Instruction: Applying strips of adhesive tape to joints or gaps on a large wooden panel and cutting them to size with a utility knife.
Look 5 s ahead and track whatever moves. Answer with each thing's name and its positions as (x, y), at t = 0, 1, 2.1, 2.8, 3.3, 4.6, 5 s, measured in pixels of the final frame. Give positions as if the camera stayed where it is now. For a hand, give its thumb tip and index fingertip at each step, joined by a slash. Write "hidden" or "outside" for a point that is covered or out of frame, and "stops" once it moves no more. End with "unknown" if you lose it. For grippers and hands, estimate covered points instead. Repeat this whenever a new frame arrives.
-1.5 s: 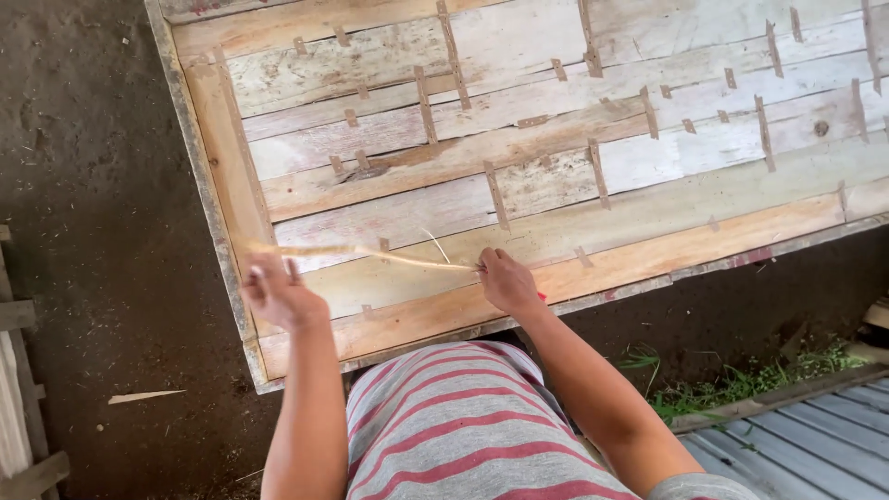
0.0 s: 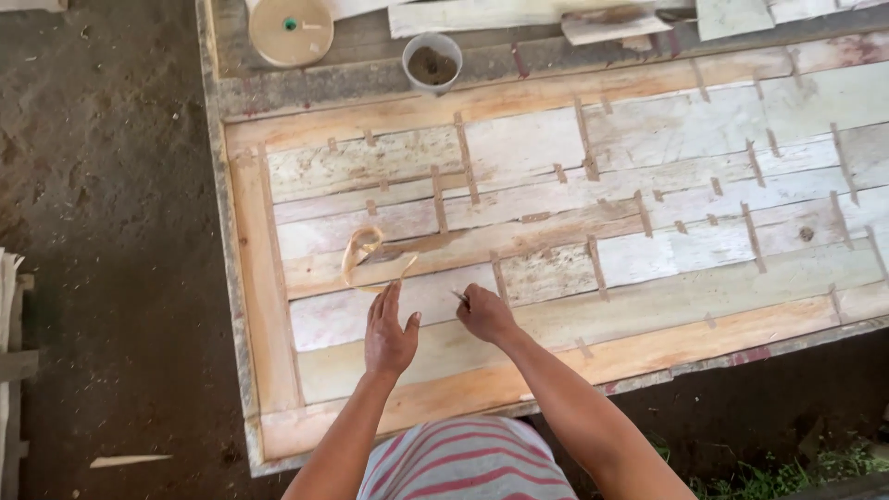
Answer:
red utility knife: (467, 303) (557, 63) (508, 221) (503, 156) (507, 46) (569, 267) (642, 245)
long strip of brown paper tape: (368, 242) (409, 162) (398, 202) (420, 182) (404, 64) (402, 55) (402, 55)
small bunch of thin wood slivers: (458, 294) (513, 54) (529, 60) stops
left hand: (417, 316)/(398, 283) (508, 185)/(489, 149) (469, 255)/(453, 224) (412, 197)/(414, 192) (339, 90)/(347, 73) (501, 303)/(491, 261) (562, 273)/(550, 231)
right hand: (464, 308)/(470, 307) (526, 67)/(513, 47) (495, 225)/(497, 224) (487, 163)/(488, 158) (491, 61)/(493, 51) (556, 266)/(563, 259) (625, 246)/(630, 247)

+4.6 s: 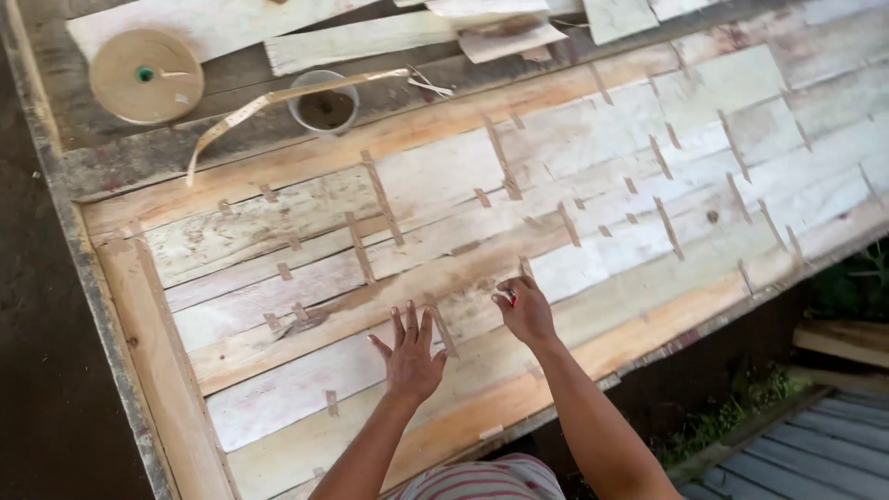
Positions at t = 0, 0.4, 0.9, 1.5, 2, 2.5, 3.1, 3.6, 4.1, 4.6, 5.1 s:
red utility knife: (508, 297) (574, 262) (552, 171) (557, 129) (539, 56) (566, 80) (583, 104) (582, 102) (594, 100) hidden hidden
left hand: (446, 354)/(428, 311) (502, 311)/(483, 268) (561, 230)/(540, 196) (557, 175)/(529, 143) (554, 136)/(526, 105) (552, 139)/(523, 110) (552, 137)/(531, 111) (551, 139)/(533, 116) (545, 143)/(523, 118) stops
right hand: (495, 299)/(501, 290) (559, 265)/(564, 265) (552, 173)/(553, 173) (555, 135)/(555, 136) (533, 58)/(533, 52) (553, 79)/(533, 57) (574, 108)/(581, 109) (573, 105)/(580, 107) (588, 104)/(598, 81) (620, 102)/(639, 76) (621, 108)/(644, 79)

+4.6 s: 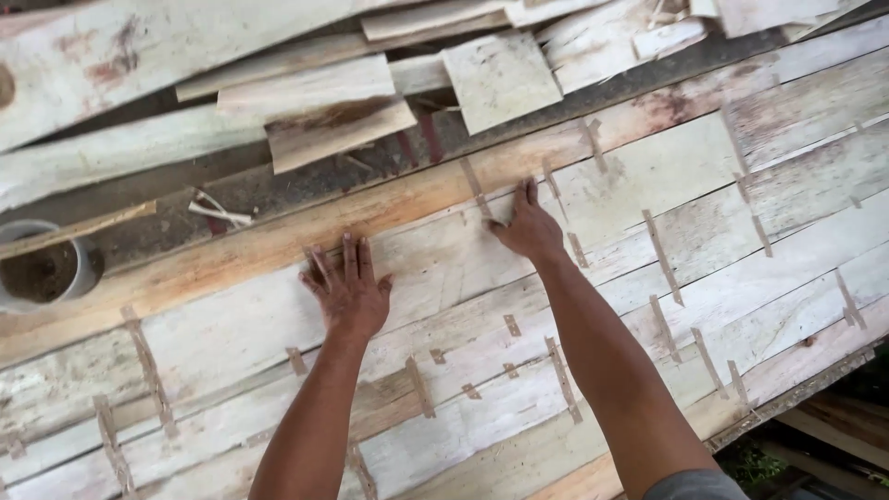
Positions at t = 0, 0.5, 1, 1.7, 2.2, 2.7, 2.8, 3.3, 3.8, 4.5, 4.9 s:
red utility knife: hidden hidden hidden hidden (254, 214) (328, 381) (349, 435) outside outside outside outside
small bunch of thin wood slivers: (219, 212) (219, 212) (219, 212) (219, 212) (225, 218) (268, 373) (288, 421) outside outside outside outside
left hand: (391, 277)/(362, 243) (389, 277)/(360, 244) (376, 311)/(355, 277) (347, 366)/(331, 327) (269, 363)/(229, 331) (265, 386)/(248, 367) (285, 415)/(280, 398) outside outside outside outside
right hand: (488, 226)/(522, 184) (491, 232)/(530, 186) (489, 245)/(526, 208) (363, 287)/(380, 272) (256, 224)/(253, 207) (280, 367)/(284, 361) (302, 423)/(301, 418) outside outside outside outside

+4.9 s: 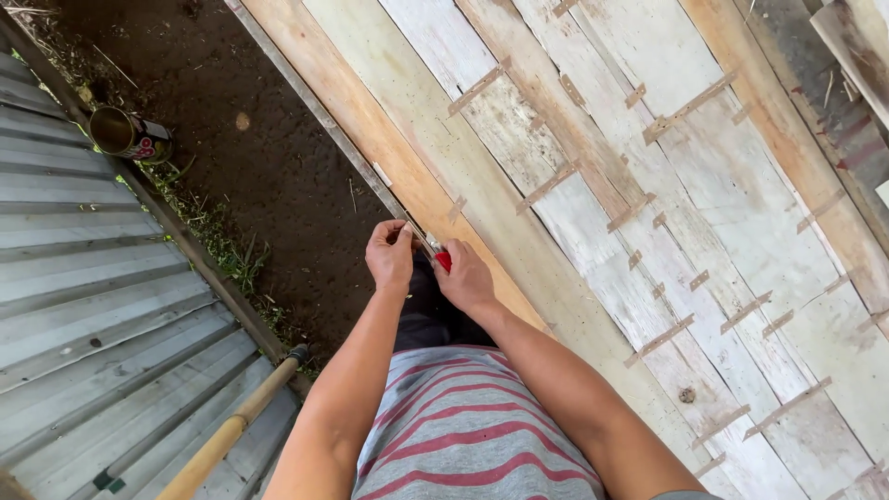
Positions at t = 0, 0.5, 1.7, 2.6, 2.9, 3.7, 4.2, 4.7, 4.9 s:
red utility knife: (439, 256) (438, 255) (415, 240) (413, 238) (412, 237) (418, 239) (417, 241) (422, 246) (424, 245)
right hand: (434, 264)/(444, 251) (432, 265)/(442, 253) (414, 248)/(425, 246) (416, 249)/(425, 248) (415, 248)/(426, 243) (418, 255)/(433, 241) (421, 260)/(432, 240) (422, 262)/(437, 243) (425, 263)/(440, 245)

